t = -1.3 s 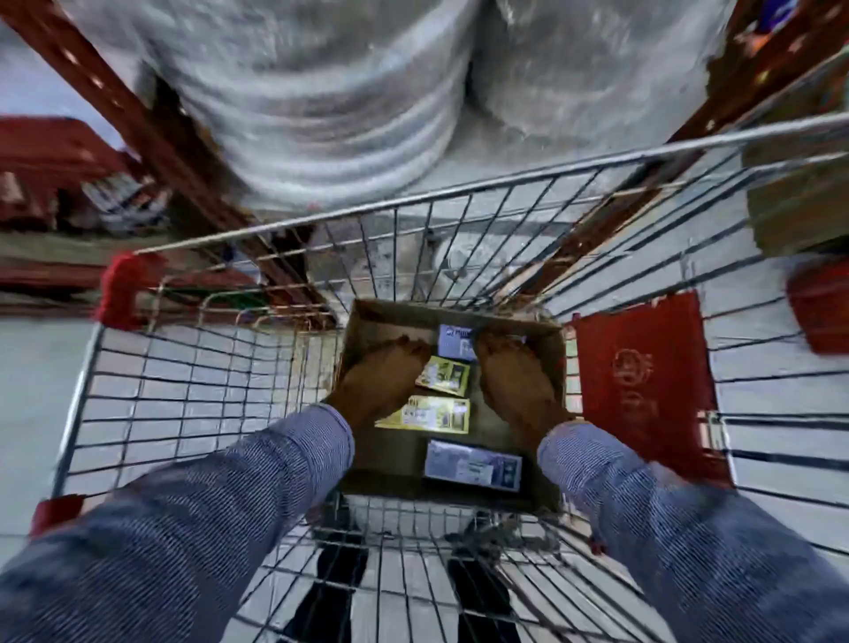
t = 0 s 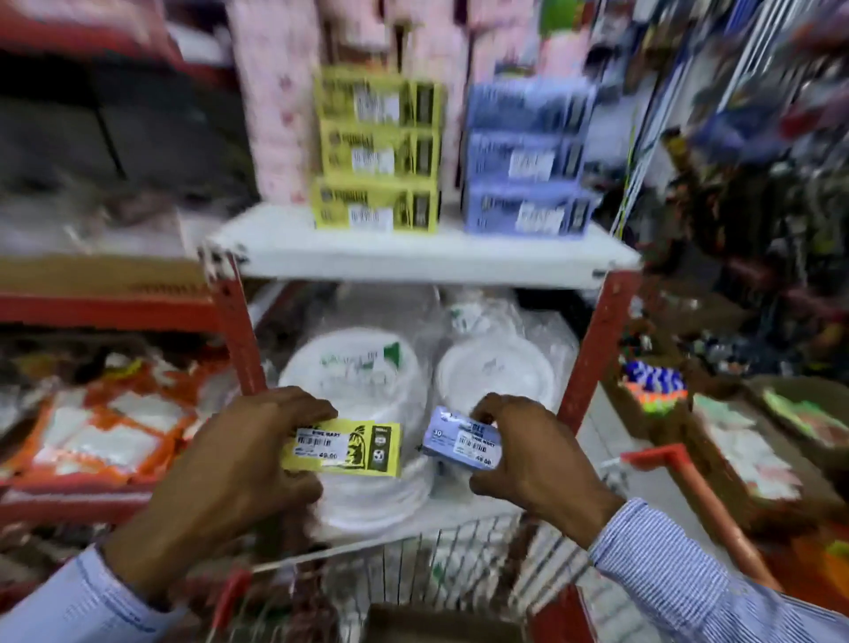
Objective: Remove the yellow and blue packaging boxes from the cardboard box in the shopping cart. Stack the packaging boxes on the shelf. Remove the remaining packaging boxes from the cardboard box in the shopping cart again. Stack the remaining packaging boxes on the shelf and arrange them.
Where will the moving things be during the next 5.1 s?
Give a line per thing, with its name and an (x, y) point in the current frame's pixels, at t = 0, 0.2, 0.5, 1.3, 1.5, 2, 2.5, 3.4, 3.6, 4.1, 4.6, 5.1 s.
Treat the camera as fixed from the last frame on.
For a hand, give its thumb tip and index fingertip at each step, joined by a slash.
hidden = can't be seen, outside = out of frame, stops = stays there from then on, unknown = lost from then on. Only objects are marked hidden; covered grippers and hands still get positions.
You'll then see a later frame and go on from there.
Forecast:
yellow packaging box: (342, 448) (304, 310) (319, 132) (381, 131) (382, 129) (376, 134) stops
blue packaging box: (466, 439) (490, 300) (527, 119) (519, 129) (521, 126) (531, 136) stops
yellow packaging box: outside outside outside outside outside outside outside outside outside (405, 564) (340, 338) (360, 53)
blue packaging box: hidden hidden hidden hidden hidden hidden hidden outside outside (457, 624) (477, 379) (546, 87)
left hand: (319, 495)/(334, 416) (278, 367)/(298, 284) (284, 199)/(303, 104) (365, 160)/(379, 113) (362, 159)/(379, 112) (370, 180)/(378, 108) (414, 444)/(416, 387) outside outside (399, 603)/(398, 569) (311, 395)/(325, 313) (328, 108)/(346, 0)
right hand: (472, 483)/(476, 427) (492, 356)/(499, 291) (527, 190)/(538, 112) (528, 172)/(521, 117) (520, 173)/(522, 117) (515, 190)/(523, 124) (491, 443)/(495, 384) outside outside outside/(479, 623) (497, 419)/(510, 380) (572, 105)/(586, 48)

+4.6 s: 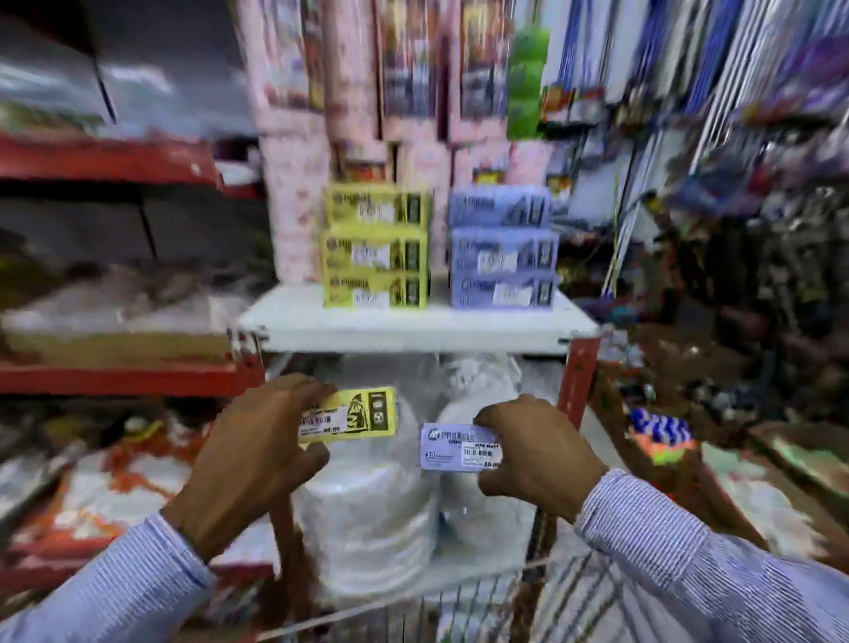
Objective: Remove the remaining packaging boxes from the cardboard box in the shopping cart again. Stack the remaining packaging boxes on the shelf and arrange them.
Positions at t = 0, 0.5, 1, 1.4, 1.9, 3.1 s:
yellow packaging box: (346, 415) (357, 191) (376, 194) (381, 200) (363, 206) (371, 212)
blue packaging box: (463, 447) (499, 223) (494, 222) (505, 216) stops
left hand: (322, 465)/(334, 395) (339, 248)/(353, 182) (359, 226)/(379, 191) (362, 218)/(382, 197) (352, 219)/(370, 214) (456, 266)/(485, 206)
right hand: (478, 482)/(489, 447) (515, 239)/(523, 200) (509, 234)/(511, 210) (455, 229)/(448, 185) (404, 268)/(390, 210) (522, 229)/(525, 172)

